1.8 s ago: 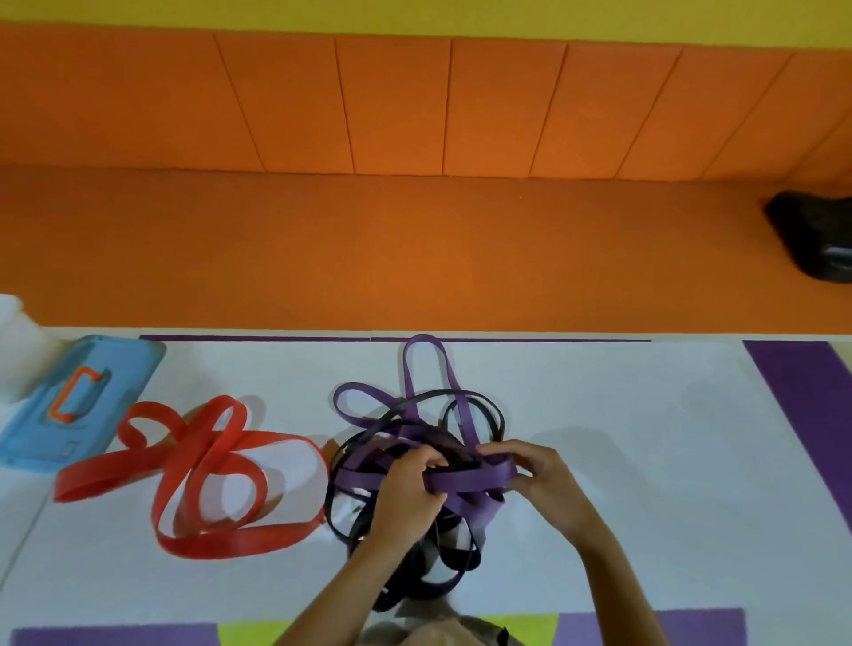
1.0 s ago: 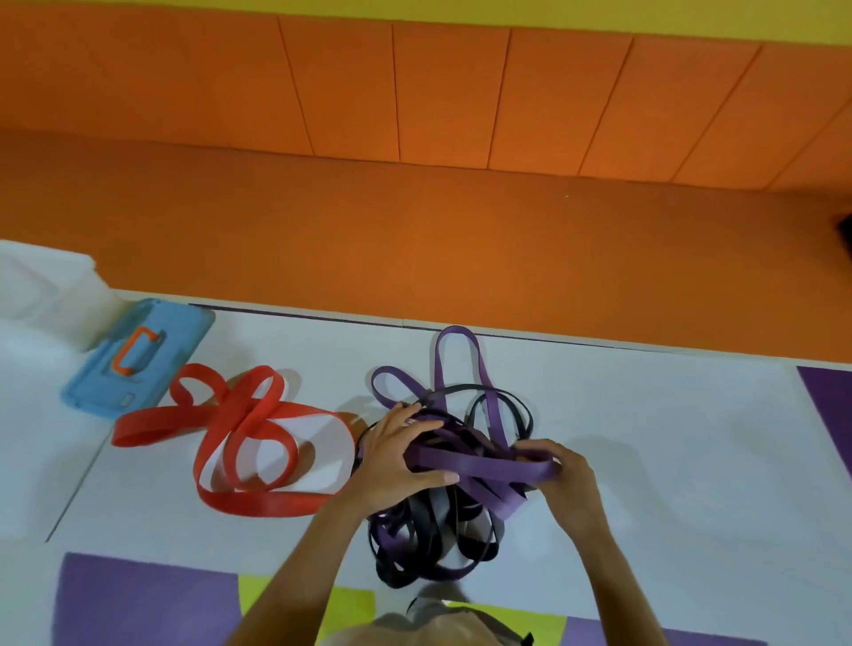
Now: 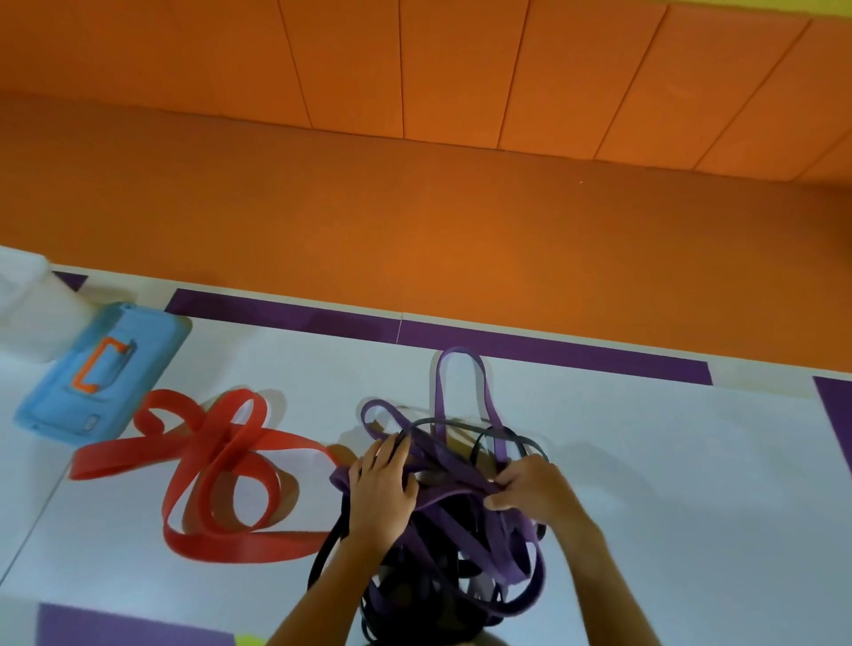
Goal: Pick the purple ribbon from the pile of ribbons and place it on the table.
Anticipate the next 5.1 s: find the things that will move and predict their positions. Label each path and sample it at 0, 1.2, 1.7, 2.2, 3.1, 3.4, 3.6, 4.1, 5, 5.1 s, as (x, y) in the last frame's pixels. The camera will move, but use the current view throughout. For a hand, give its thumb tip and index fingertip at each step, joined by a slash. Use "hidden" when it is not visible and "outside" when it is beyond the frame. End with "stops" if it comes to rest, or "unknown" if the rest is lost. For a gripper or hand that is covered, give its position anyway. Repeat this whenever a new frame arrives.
purple ribbon: (455, 499) (447, 508) (435, 511) (449, 536) (435, 526) (442, 524) (443, 518) (458, 519) (442, 555) (443, 544)
black ribbon: (423, 566) (424, 565) (422, 561) (418, 581) (423, 581) (429, 587) (419, 591) (429, 577) (411, 567) (407, 570)
left hand: (414, 470)/(407, 430) (389, 447)/(390, 436) (399, 443)/(395, 449) (392, 475)/(392, 469) (372, 488)/(370, 491) (373, 491)/(366, 474) (387, 498)/(381, 489) (391, 498)/(376, 476) (417, 492)/(416, 474) (425, 481)/(413, 463)
right hand: (485, 503)/(495, 502) (525, 543)/(517, 531) (491, 542)/(484, 520) (495, 504)/(487, 497) (458, 536)/(480, 486) (485, 502)/(506, 511) (513, 462)/(513, 478) (507, 459)/(508, 438) (426, 487)/(405, 434) (434, 471)/(425, 442)

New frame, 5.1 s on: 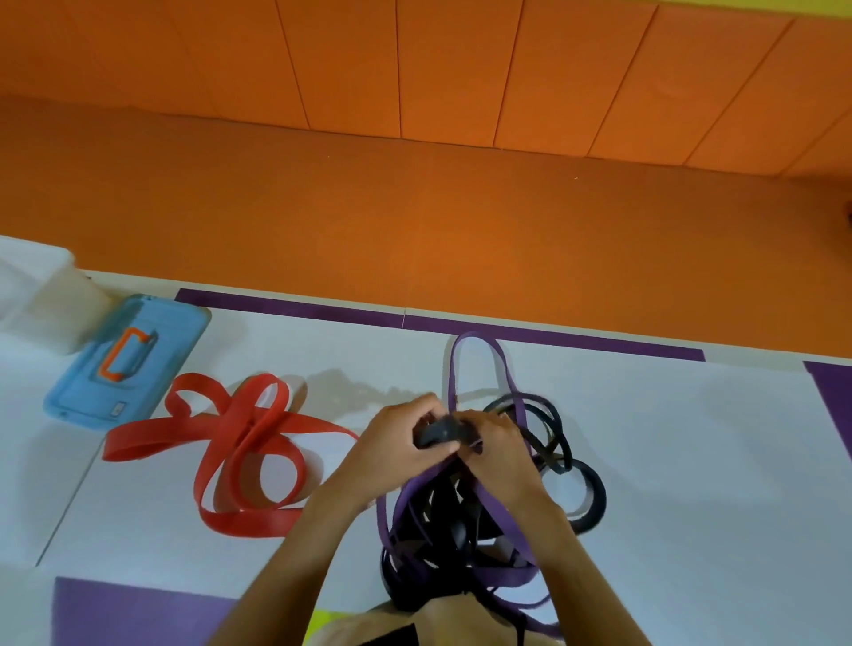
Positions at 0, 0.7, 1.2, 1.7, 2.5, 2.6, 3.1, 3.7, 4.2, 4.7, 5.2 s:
purple ribbon: (477, 499) (478, 486) (479, 489) (464, 485) (461, 487) (458, 483) (456, 469) (449, 491) (442, 478) (438, 491) (445, 502)
black ribbon: (453, 513) (483, 503) (496, 507) (492, 497) (496, 499) (496, 499) (496, 499) (502, 494) (485, 477) (474, 470) (474, 476)
left hand: (456, 443)/(444, 428) (433, 457)/(408, 408) (438, 481)/(419, 463) (398, 472)/(396, 471) (392, 467)/(392, 469) (401, 468)/(404, 460) (490, 493)/(484, 462) (455, 436)/(442, 437) (424, 428)/(418, 431) (397, 412)/(402, 415) (462, 426)/(459, 420)
right hand: (459, 441)/(449, 414) (585, 379)/(600, 367) (583, 463)/(590, 447) (531, 463)/(529, 456) (512, 476)/(519, 477) (503, 463)/(511, 460) (462, 441)/(469, 436) (510, 432)/(490, 431) (492, 434)/(478, 438) (488, 448)/(480, 429) (492, 430)/(485, 417)

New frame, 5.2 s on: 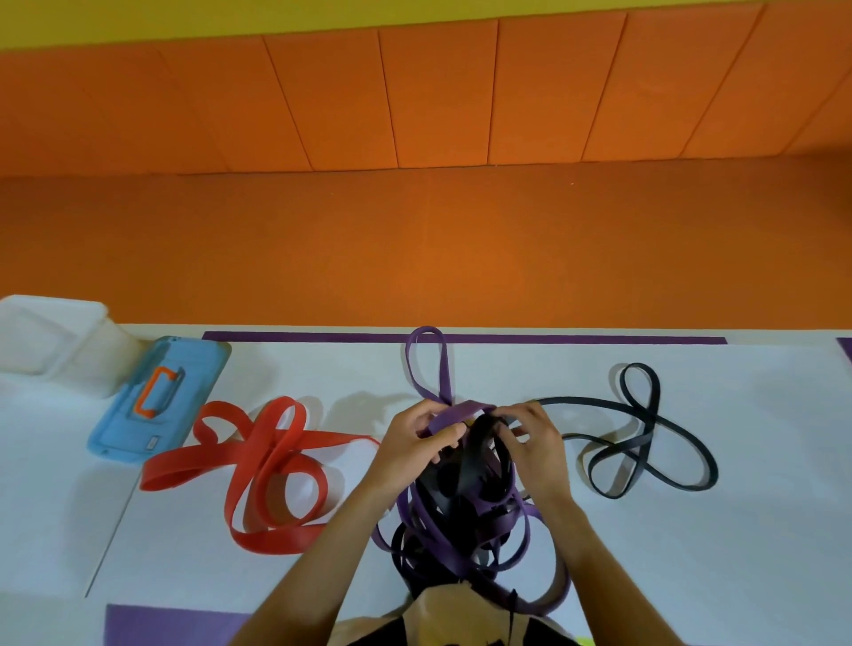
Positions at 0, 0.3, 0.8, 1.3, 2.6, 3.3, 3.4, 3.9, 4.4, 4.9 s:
purple ribbon: (455, 499) (455, 495) (465, 483) (465, 488) (446, 493) (486, 492) (484, 493) (472, 519) (466, 516) (462, 518)
black ribbon: (482, 473) (481, 470) (510, 476) (518, 482) (498, 483) (515, 467) stops
left hand: (462, 423)/(460, 418) (467, 433)/(468, 425) (455, 473)/(451, 494) (390, 470)/(394, 446) (400, 514)/(415, 484) (428, 465)/(442, 446) (436, 479)/(453, 433) (436, 475)/(438, 461) (450, 513)/(407, 493) (435, 522)/(413, 514)
right hand: (497, 428)/(488, 415) (490, 439)/(500, 433) (494, 447)/(529, 449) (545, 455)/(535, 435) (500, 489)/(510, 481) (551, 421)/(563, 406) (537, 422)/(554, 403) (566, 465)/(559, 455) (537, 516)/(553, 522) (530, 572)/(551, 544)

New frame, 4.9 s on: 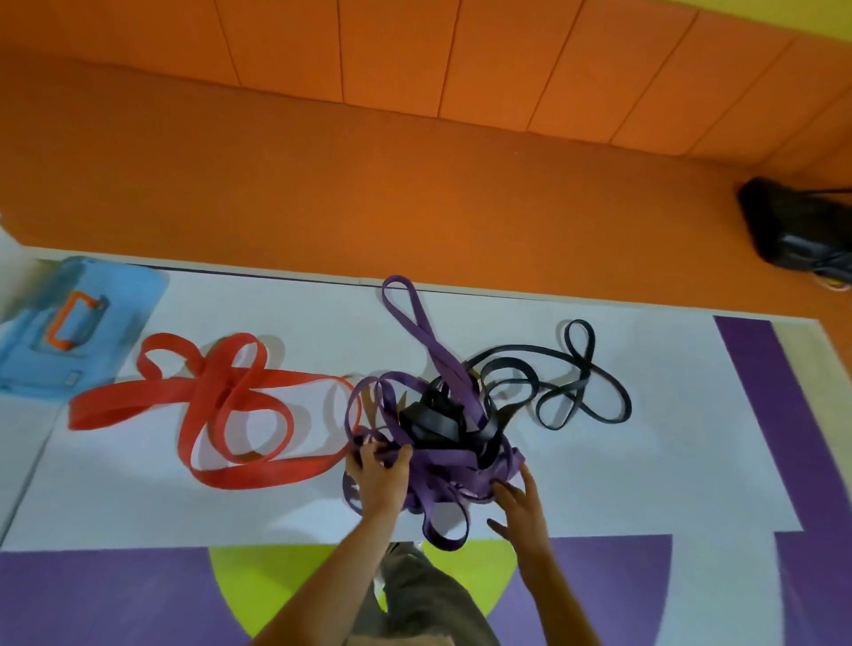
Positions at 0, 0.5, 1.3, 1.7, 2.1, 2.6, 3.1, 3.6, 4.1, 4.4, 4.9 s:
purple ribbon: (433, 446) (422, 455) (453, 438) (447, 409) (425, 405) (422, 404) (444, 405) (448, 399) (427, 372) (414, 340) (396, 312)
black ribbon: (479, 406) (479, 406) (511, 404) (514, 381) (513, 391) (519, 395) (565, 374) (556, 385) (558, 391) (559, 386) (550, 393)
left hand: (409, 450)/(384, 445) (395, 467)/(373, 454) (455, 436)/(403, 426) (409, 409)/(419, 396) (409, 402)/(374, 379) (451, 424)/(390, 384) (446, 419)/(394, 389) (447, 416)/(422, 395) (412, 381)/(399, 350) (396, 350)/(387, 315) (386, 324)/(379, 286)
right hand: (494, 486)/(510, 464) (500, 444)/(500, 428) (481, 444)/(479, 425) (508, 415)/(513, 393) (521, 426)/(525, 394) (537, 422)/(542, 411) (619, 383)/(627, 372) (579, 411)/(585, 385) (524, 425)/(529, 395) (552, 420)/(553, 420) (544, 438)/(593, 422)

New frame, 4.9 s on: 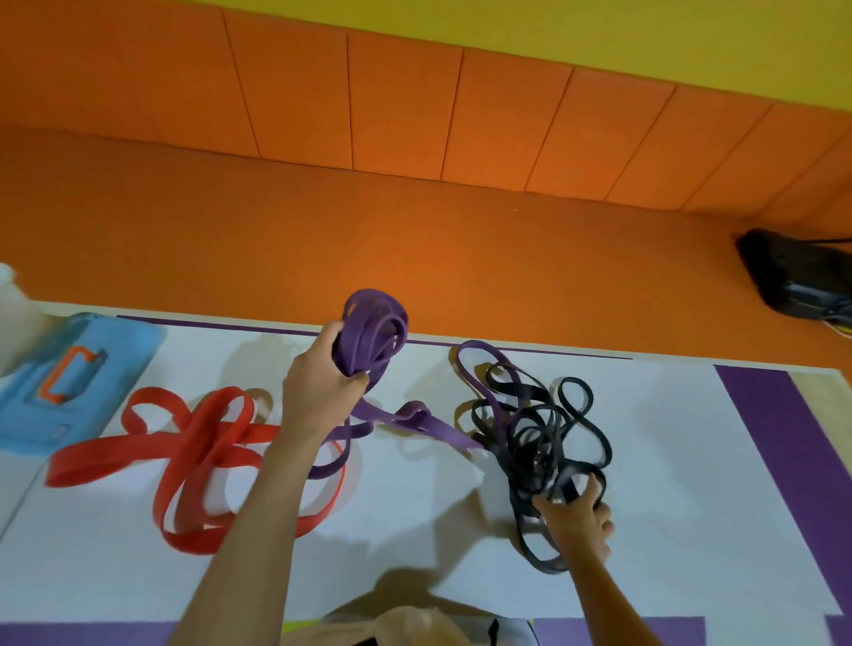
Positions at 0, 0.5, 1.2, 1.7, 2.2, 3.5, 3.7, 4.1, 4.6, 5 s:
purple ribbon: (373, 366) (395, 422) (400, 448) (382, 457) (390, 441) (373, 403) (365, 411) (371, 411) (396, 432) (410, 454)
black ribbon: (543, 450) (541, 448) (532, 458) (515, 474) (505, 476) (505, 487) (507, 484) (495, 491) (514, 478) (514, 478)
left hand: (364, 378)/(356, 340) (394, 424)/(389, 381) (401, 449)/(401, 418) (376, 455)/(379, 428) (435, 470)/(409, 409) (382, 377)/(365, 363) (368, 377)/(346, 364) (367, 381)/(347, 370) (395, 404)/(376, 387) (427, 429)/(400, 407)
right hand: (536, 500)/(590, 483) (473, 482)/(448, 444) (439, 469)/(431, 455) (430, 465)/(421, 457) (410, 444)/(412, 404) (452, 453)/(450, 442) (460, 419)/(459, 425) (462, 384)/(470, 399) (466, 406)/(470, 408) (451, 464)/(442, 444)

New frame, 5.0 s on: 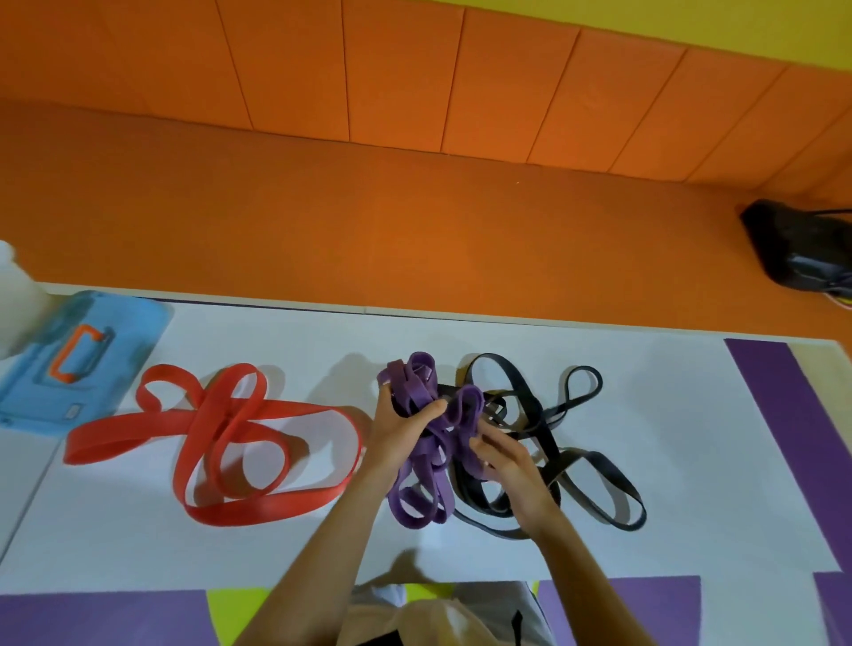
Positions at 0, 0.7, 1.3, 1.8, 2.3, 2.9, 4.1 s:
purple ribbon: (429, 426) (392, 406) (475, 387) (417, 464) (19, 638) outside outside
left hand: (445, 401)/(417, 380) (385, 393)/(373, 357) (478, 387)/(455, 337) (411, 463)/(374, 422) outside outside outside
right hand: (470, 435)/(460, 416) (432, 416)/(428, 407) (523, 396)/(519, 374) (452, 473)/(447, 435) (96, 615)/(66, 566) outside outside

